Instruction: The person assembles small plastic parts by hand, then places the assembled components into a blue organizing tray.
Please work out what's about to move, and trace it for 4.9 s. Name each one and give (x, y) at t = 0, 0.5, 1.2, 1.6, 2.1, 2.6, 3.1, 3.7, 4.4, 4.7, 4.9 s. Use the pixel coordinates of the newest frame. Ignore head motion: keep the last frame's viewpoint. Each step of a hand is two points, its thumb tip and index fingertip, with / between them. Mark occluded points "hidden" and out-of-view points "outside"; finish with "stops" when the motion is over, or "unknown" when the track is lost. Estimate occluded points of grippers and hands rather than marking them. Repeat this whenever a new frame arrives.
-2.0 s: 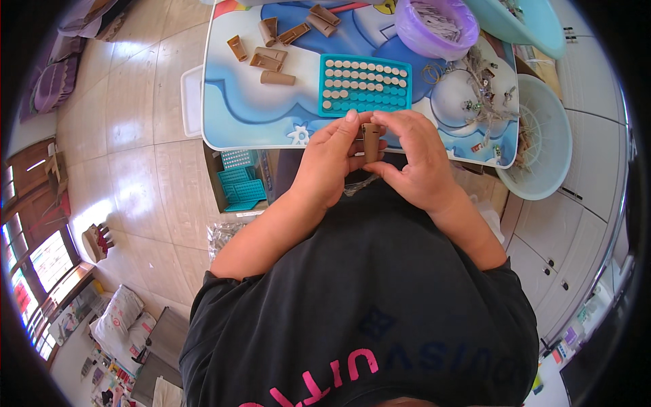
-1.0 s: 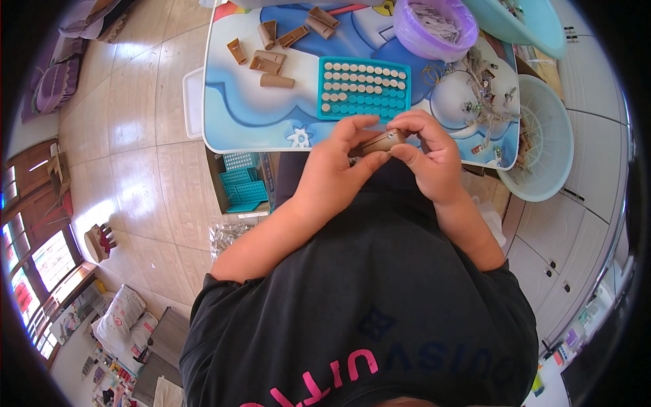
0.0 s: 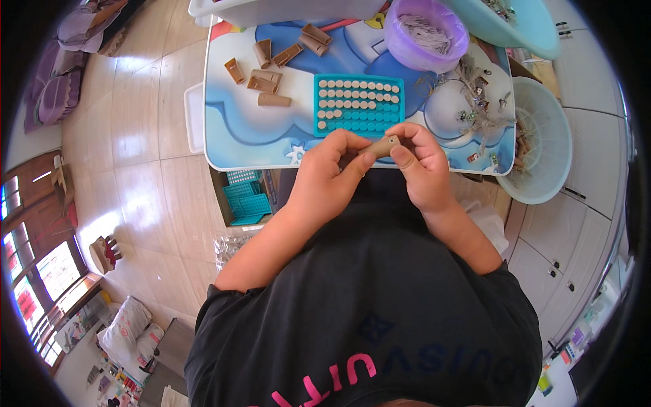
brown plastic casing with LED string: (381, 148) (368, 152) (364, 155) (367, 158) (368, 157) (368, 158) (367, 163) hidden hidden hidden hidden
brown plastic casing shell: (288, 54) (288, 54) (288, 54) (288, 54) (288, 54) (288, 54) (288, 54) (325, 127) (367, 221) (381, 210) (378, 195)
LED wire string with circuit board: (474, 157) (474, 157) (474, 157) (474, 157) (474, 157) (474, 157) (474, 157) (474, 157) (475, 149) (548, 114) (555, 104)
small white pull tab: hidden hidden (384, 138) (378, 149) (376, 152) (378, 150) hidden hidden hidden hidden hidden
left hand: (370, 156)/(365, 151) (363, 139)/(375, 130) (354, 135)/(371, 134) (357, 138)/(372, 137) (357, 140)/(376, 133) (358, 141)/(374, 134) (363, 142)/(377, 143) (289, 51)/(293, 40) (377, 244)/(387, 226) (398, 196)/(406, 201) (388, 176)/(398, 182)
right hand: (396, 149)/(390, 136) (430, 15)/(428, 12) (393, 132)/(395, 127) (388, 149)/(394, 146) (380, 151)/(388, 144) (384, 149)/(389, 147) (377, 158)/(382, 139) (558, 157)/(553, 157) (478, 155)/(477, 144) (538, 112)/(536, 105) (547, 98)/(543, 88)

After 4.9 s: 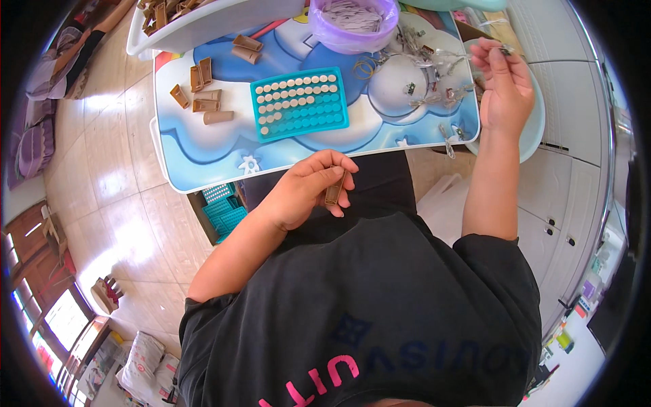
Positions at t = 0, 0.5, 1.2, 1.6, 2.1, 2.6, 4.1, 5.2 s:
brown plastic casing shell: (335, 188) (311, 158) (293, 151) (290, 149) (288, 148) (298, 159) (289, 140) (296, 162)
LED wire string with circuit board: (505, 52) (465, 47) (322, 143) (318, 143) (318, 143) (321, 166) (280, 137) (296, 201)
left hand: (341, 167)/(353, 171) (331, 155)/(339, 160) (312, 140)/(320, 139) (308, 136)/(320, 135) (307, 135)/(318, 134) (319, 151)/(327, 150) (267, 130)/(279, 118) (292, 144)/(303, 135)
right hand: (497, 50)/(492, 41) (459, 53)/(456, 51) (326, 154)/(334, 150) (327, 152)/(333, 138) (327, 152)/(335, 141) (335, 149)/(336, 142) (296, 173)/(301, 124) (310, 148)/(310, 140)

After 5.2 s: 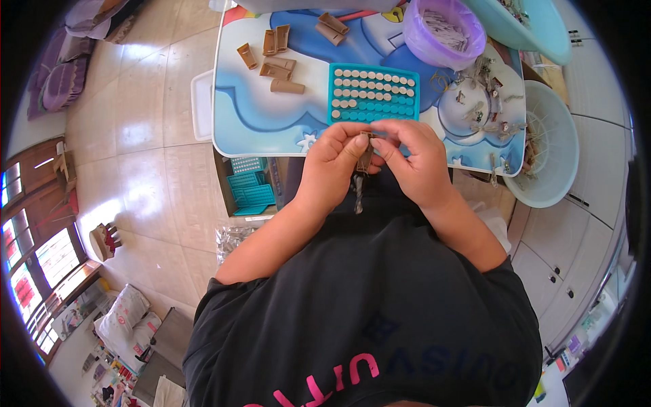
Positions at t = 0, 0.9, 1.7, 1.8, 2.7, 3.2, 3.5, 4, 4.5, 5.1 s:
brown plastic casing shell: (363, 153) (355, 138) (354, 137) (355, 138) (355, 138) (334, 138) (313, 138) (298, 143) (332, 141) (347, 139)
brown plastic casing cover: (287, 86) (287, 86) (287, 86) (287, 86) (287, 86) (287, 86) (287, 86) (284, 90) (336, 140) (346, 134)
LED wire string with circuit board: (359, 191) (361, 180) (361, 178) (356, 180) (357, 181) (339, 181) (326, 182) (317, 181) (347, 189) (352, 187)
left hand: (361, 134)/(372, 129) (348, 126)/(358, 121) (350, 126)/(358, 120) (350, 127)/(357, 122) (350, 126)/(359, 120) (330, 124)/(341, 120) (308, 125)/(317, 122) (289, 127)/(297, 118) (316, 121)/(339, 116) (345, 131)/(350, 114)
right hand: (379, 143)/(381, 135) (370, 133)/(375, 127) (370, 128)/(374, 122) (368, 132)/(370, 125) (368, 128)/(375, 121) (345, 123)/(349, 115) (306, 92)/(290, 72) (297, 102)/(279, 73) (344, 160)/(344, 119) (355, 160)/(355, 121)

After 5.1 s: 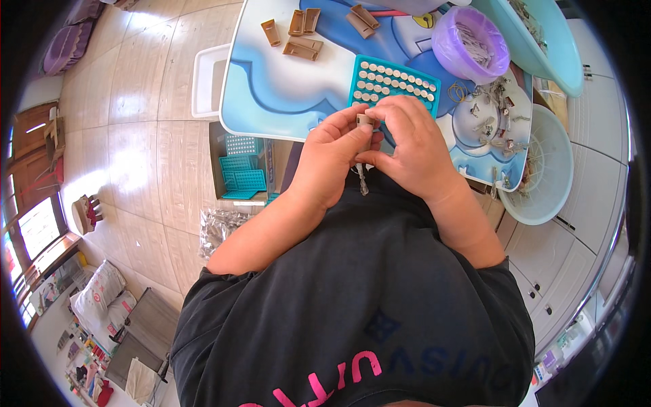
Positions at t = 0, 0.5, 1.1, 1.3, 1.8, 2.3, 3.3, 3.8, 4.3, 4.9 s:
brown plastic casing shell: (363, 132) (383, 136) (384, 150) (384, 142) (380, 143) (380, 143) (378, 138) (380, 146) stops
brown plastic casing cover: (364, 127) (382, 134) (384, 150) (384, 142) (381, 143) (380, 143) (378, 138) (380, 146) stops
LED wire string with circuit board: (362, 181) (357, 183) (351, 186) (348, 187) (353, 182) (360, 190) (371, 184) (365, 186) stops
small white pull tab: hidden hidden hidden hidden hidden (483, 40) (400, 131) (398, 153) (399, 151) (398, 141)
left hand: (363, 124)/(367, 108) (384, 147)/(375, 117) (380, 151)/(381, 144) (380, 141)/(388, 129) (379, 133)/(389, 123) (376, 123)/(391, 124) (370, 119)/(389, 121) (382, 130)/(392, 128) (383, 128)/(396, 135) (384, 128)/(399, 134)
right hand: (368, 155)/(377, 115) (389, 145)/(387, 116) (395, 147)/(390, 134) (434, 116)/(432, 108) (468, 47)/(463, 39) (490, 41)/(484, 23) (408, 136)/(416, 133) (401, 147)/(409, 143) stops

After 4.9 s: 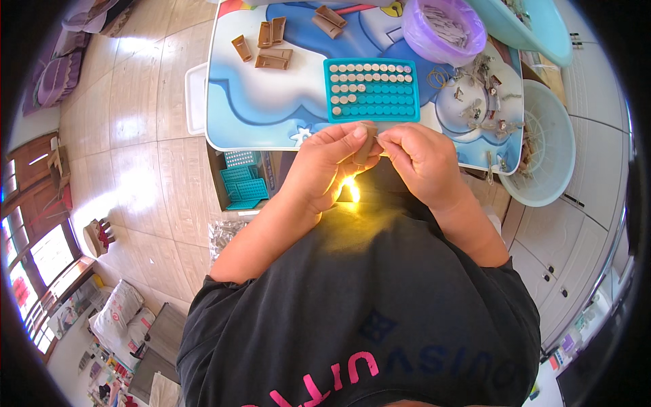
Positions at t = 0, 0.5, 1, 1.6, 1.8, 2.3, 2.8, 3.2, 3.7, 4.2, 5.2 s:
brown plastic casing shell: (364, 144) (363, 144) (363, 149) (493, 145) (561, 154) hidden hidden hidden hidden hidden hidden
brown plastic casing cover: (364, 144) (363, 144) (363, 149) (493, 145) (561, 154) hidden hidden hidden hidden hidden hidden
LED wire string with circuit board: (351, 189) (353, 189) (342, 189) (442, 173) hidden hidden hidden hidden hidden hidden hidden
handful of brown plastic shells: hidden hidden hidden hidden hidden hidden hidden hidden outside outside (279, 33)
left hand: (360, 126)/(378, 130) (358, 125)/(374, 129) (361, 131)/(372, 132) (295, 52)/(290, 36) (288, 48)/(284, 35) (296, 21)/(309, 17) unknown
right hand: (384, 145)/(390, 138) (384, 143)/(387, 137) (384, 149)/(387, 143) (515, 134)/(492, 129) (571, 159)/(558, 153) (551, 159)/(547, 154) (538, 138)/(535, 131) (517, 127)/(512, 122) (516, 130)/(512, 126) unknown

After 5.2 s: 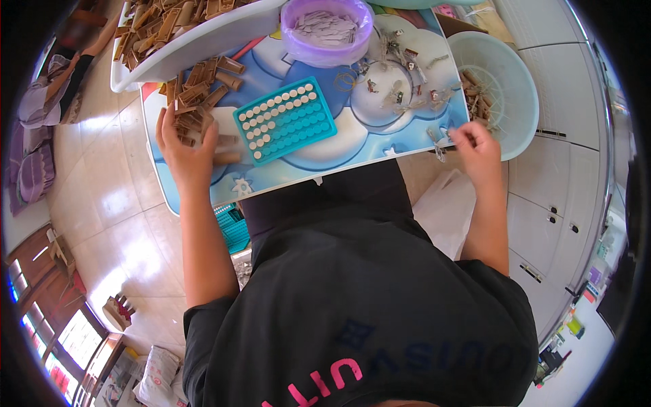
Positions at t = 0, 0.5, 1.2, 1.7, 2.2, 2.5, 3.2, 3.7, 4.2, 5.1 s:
LED wire string with circuit board: (444, 138) (455, 106) (326, 203) (304, 211) (300, 174) (302, 176) (298, 170) (309, 156) (293, 170) (286, 219)
brown plastic casing shell: (227, 158) (227, 158) (227, 158) (227, 158) (227, 158) (227, 158) (227, 158) (244, 161) (266, 166) (296, 177)
left hand: (210, 123)/(174, 104) (250, 151)/(259, 135) (316, 161)/(334, 158) (297, 161)/(315, 154) (310, 175)/(316, 191) (312, 179)/(317, 192) (297, 179)/(297, 169) (230, 168)/(218, 162) (256, 169)/(263, 145) (282, 168)/(298, 150)
right hand: (455, 130)/(459, 133) (461, 123)/(459, 115) (355, 192)/(352, 193) (330, 207)/(330, 201) (318, 175)/(316, 167) (316, 173)/(316, 166) (314, 166)/(315, 162) (323, 149)/(323, 145) (306, 159)/(304, 154) (305, 161)/(300, 158)

